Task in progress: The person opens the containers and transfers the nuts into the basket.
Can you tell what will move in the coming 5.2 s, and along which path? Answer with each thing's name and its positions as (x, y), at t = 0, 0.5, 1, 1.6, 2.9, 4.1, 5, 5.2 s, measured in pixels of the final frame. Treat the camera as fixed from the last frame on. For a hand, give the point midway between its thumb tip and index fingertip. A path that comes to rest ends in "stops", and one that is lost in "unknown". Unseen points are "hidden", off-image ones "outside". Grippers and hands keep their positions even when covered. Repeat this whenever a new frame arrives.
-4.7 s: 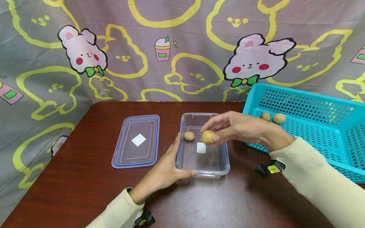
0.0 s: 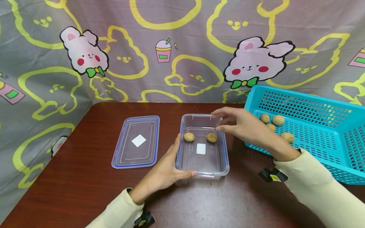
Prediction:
walnut: (189, 137) (189, 137) (189, 137) (189, 137) (187, 139) (214, 120) (279, 98) (293, 98)
right hand: (213, 122) (198, 127) (192, 134) (189, 137) (186, 139) (213, 118) (282, 94) (296, 95)

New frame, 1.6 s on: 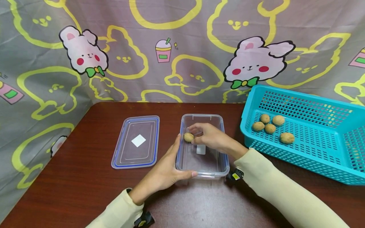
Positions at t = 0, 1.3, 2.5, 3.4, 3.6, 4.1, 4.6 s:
walnut: (189, 137) (187, 140) (214, 121) (279, 98) (293, 98) (304, 107) (298, 117)
right hand: (189, 137) (186, 139) (213, 118) (282, 95) (296, 95) (308, 105) (299, 114)

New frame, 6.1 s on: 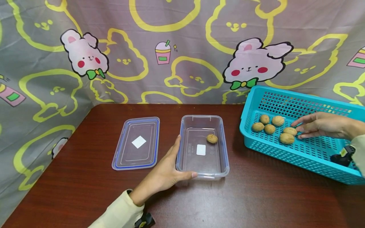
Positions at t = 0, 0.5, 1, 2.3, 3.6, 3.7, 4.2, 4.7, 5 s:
walnut: (212, 139) (212, 139) (212, 139) (212, 139) (212, 139) (212, 139) (205, 139) (198, 139) (191, 146)

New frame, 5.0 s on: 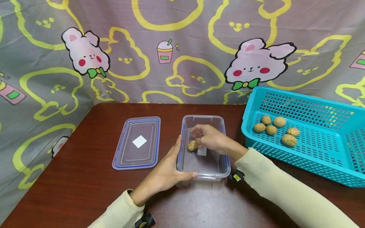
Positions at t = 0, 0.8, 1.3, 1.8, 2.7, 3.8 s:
walnut: (192, 146) (188, 146) (188, 147) (193, 142) (251, 113) hidden
right hand: (192, 139) (188, 144) (187, 146) (192, 141) (252, 111) unknown

